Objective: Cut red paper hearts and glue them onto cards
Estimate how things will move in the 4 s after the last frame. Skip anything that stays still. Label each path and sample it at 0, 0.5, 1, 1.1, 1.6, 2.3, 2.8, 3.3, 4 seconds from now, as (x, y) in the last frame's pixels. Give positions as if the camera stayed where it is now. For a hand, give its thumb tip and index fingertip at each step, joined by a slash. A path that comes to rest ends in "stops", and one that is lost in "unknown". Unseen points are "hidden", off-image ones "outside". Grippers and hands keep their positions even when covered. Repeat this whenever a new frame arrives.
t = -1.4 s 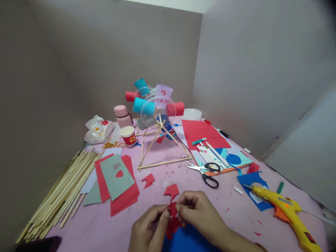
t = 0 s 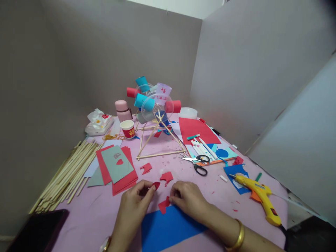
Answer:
red paper heart: (156, 185) (161, 217) (163, 226) (164, 228) (164, 229) (165, 229) (161, 225) (169, 232) (157, 181)
red paper heart: (168, 201) (182, 212) (184, 219) (183, 219) (182, 219) (185, 219) (188, 215) (184, 226) (181, 178)
red paper heart: (163, 207) (163, 207) (163, 207) (164, 206) (169, 214) (177, 228) (177, 228) (176, 227) hidden
left hand: (157, 187)/(157, 191) (149, 233)/(161, 219) unknown
right hand: (172, 198)/(171, 199) (189, 211)/(183, 217) (191, 219)/(184, 217) (189, 221)/(182, 215) (188, 223)/(184, 217) (189, 226)/(184, 216) (189, 221)/(190, 220) (185, 233)/(178, 227) (181, 182)/(178, 180)

